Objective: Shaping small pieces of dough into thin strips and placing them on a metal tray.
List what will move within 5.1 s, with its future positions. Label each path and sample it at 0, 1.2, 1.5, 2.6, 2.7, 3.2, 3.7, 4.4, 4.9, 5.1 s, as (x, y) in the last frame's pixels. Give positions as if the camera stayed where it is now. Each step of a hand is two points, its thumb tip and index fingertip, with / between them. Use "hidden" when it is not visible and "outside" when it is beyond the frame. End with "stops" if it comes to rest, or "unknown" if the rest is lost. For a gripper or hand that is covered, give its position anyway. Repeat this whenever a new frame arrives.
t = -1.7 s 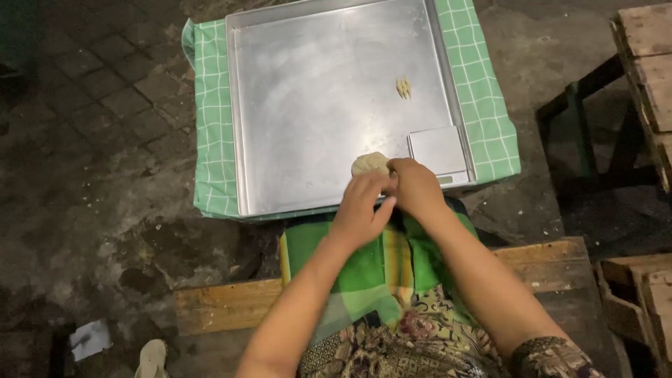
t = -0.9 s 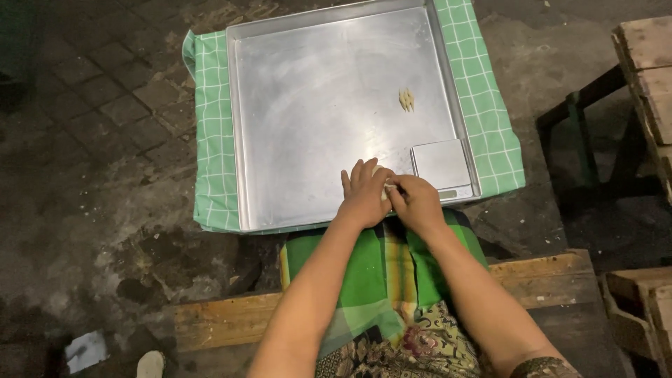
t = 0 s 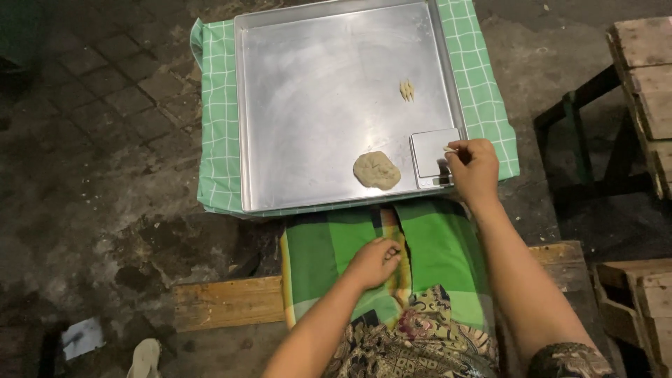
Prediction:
small dough piece: (449, 150) (399, 212) (385, 238) (383, 231) (383, 231) (387, 237) (397, 224) (398, 225) (398, 224) (394, 227)
left hand: (399, 261)/(399, 251) (384, 226)/(389, 213) (383, 237)/(386, 231) (378, 233)/(381, 227) (378, 233)/(381, 227) (381, 236)/(383, 234) (377, 181)/(376, 178) (368, 169)/(366, 165) (361, 175)/(359, 156) (375, 223)/(378, 212)
right hand: (448, 157)/(451, 147) (398, 217)/(398, 209) (386, 243)/(386, 236) (395, 231)/(399, 220) (390, 230)/(389, 224) (384, 244)/(383, 232) (400, 229)/(399, 220) (399, 227)/(399, 219) (400, 226)/(400, 218) (395, 233)/(397, 220)

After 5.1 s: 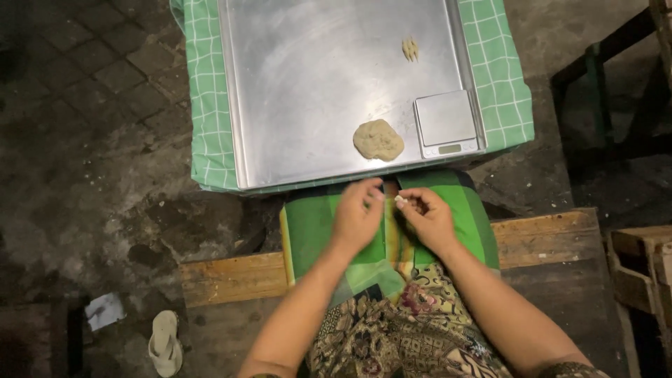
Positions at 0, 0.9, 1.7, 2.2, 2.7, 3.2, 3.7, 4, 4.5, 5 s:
small dough piece: (399, 200) (394, 206) (378, 208) (375, 202) (377, 203) (396, 204) (397, 206) (398, 206) (412, 191) (413, 177)
left hand: (379, 196)/(382, 184) (388, 211)/(387, 205) (380, 208)/(378, 201) (375, 204)/(377, 197) (378, 204)/(381, 199) (382, 207)/(383, 198) (391, 209)/(395, 200) (394, 206)/(397, 204) (380, 136)/(381, 136) (400, 178)/(402, 175)
right hand: (400, 205)/(402, 192) (402, 203)/(403, 196) (395, 145)/(399, 140) (405, 159)/(406, 157) (404, 195)/(396, 192) (396, 205)/(395, 196) (395, 204)/(395, 196) (396, 205)/(398, 198) (416, 193)/(415, 186) (419, 181)/(418, 171)

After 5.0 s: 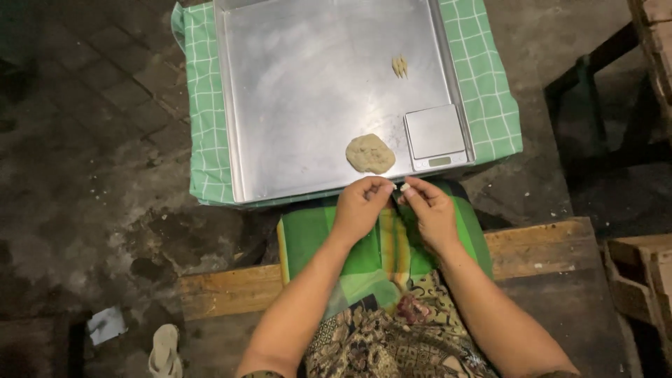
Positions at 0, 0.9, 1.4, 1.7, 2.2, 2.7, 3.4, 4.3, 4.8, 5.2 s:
small dough piece: (404, 187) (411, 192) (409, 197) (405, 201) (395, 208) (381, 219) (387, 222) (392, 211) stops
left hand: (390, 188)/(392, 185) (364, 141)/(364, 141) (347, 144)/(350, 137) (354, 209)/(365, 202) (381, 226)/(376, 219) (376, 223)/(379, 214) (382, 227)/(383, 221) (371, 219)/(372, 207) (363, 215)/(370, 208) (363, 218)/(366, 209)
right hand: (410, 191)/(409, 181) (412, 192)/(413, 182) (417, 195)/(411, 188) (412, 200)/(401, 195) (396, 212)/(396, 203) (383, 220)/(384, 212) (388, 225)/(385, 219) (394, 213)/(389, 204) stops

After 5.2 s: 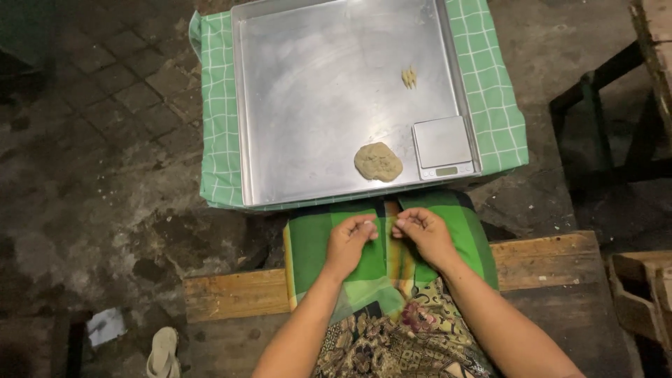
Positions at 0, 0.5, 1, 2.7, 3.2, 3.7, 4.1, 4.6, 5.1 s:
small dough piece: (398, 220) (392, 228) hidden hidden hidden hidden (380, 240) (385, 224) (389, 209)
tiny dough ball: hidden hidden (356, 229) (279, 137) stops
left hand: (369, 225)/(372, 216) (357, 229)/(364, 230) (339, 237)/(364, 229) unknown
right hand: (399, 222)/(399, 216) (393, 230)/(391, 223) (367, 263)/(367, 256) (397, 250)/(422, 164) (342, 281)/(428, 213) (363, 238)/(399, 165) (394, 194)/(420, 147) (346, 241)/(395, 178) (414, 156)/(426, 121)

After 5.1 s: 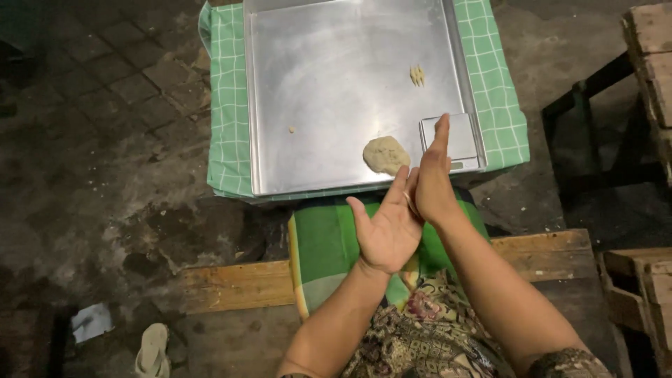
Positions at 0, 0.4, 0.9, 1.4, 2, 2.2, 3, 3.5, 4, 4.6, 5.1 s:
small dough piece: (408, 201) (398, 204) (393, 225) (402, 223) (412, 221) (407, 220) (393, 229) (390, 228) (388, 227) (389, 223) (389, 219)
left hand: (344, 202)/(408, 168) (337, 207)/(391, 169) (334, 205)/(389, 158) (356, 239)/(384, 172) (350, 211)/(411, 179) (345, 208)/(406, 178) (340, 210)/(399, 176) (331, 208)/(367, 170) (330, 203)/(393, 171) (340, 223)/(386, 192) (339, 213)/(404, 181)
right hand: (438, 147)/(448, 115) (396, 210)/(401, 200) (382, 231)/(401, 181) (428, 192)/(444, 132) (470, 138)/(462, 125) (453, 176)/(435, 162) (404, 229)/(407, 207) (370, 211)/(389, 147) (437, 161)/(422, 134) (352, 223)/(387, 152) (400, 175)/(412, 131)

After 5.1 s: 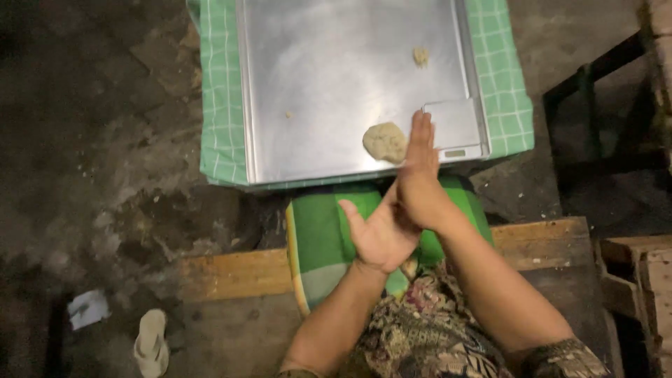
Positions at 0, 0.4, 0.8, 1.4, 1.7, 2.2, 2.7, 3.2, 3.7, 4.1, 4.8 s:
left hand: (341, 196)/(409, 164) (329, 198)/(390, 157) (331, 214)/(379, 156) (336, 211)/(389, 152) (328, 223)/(372, 142) (320, 193)/(376, 144) (319, 191)/(374, 138) (309, 211)/(362, 138) (319, 186)/(383, 136) (341, 197)/(399, 145) (336, 193)/(400, 157)
right hand: (408, 158)/(420, 111) (405, 204)/(411, 179) (396, 209)/(400, 200) (365, 211)/(406, 153) (445, 179)/(439, 99) (432, 172)/(426, 144) (380, 220)/(388, 194) (376, 175)/(405, 125) (433, 182)/(419, 153) (342, 225)/(392, 148) (470, 159)/(434, 117)

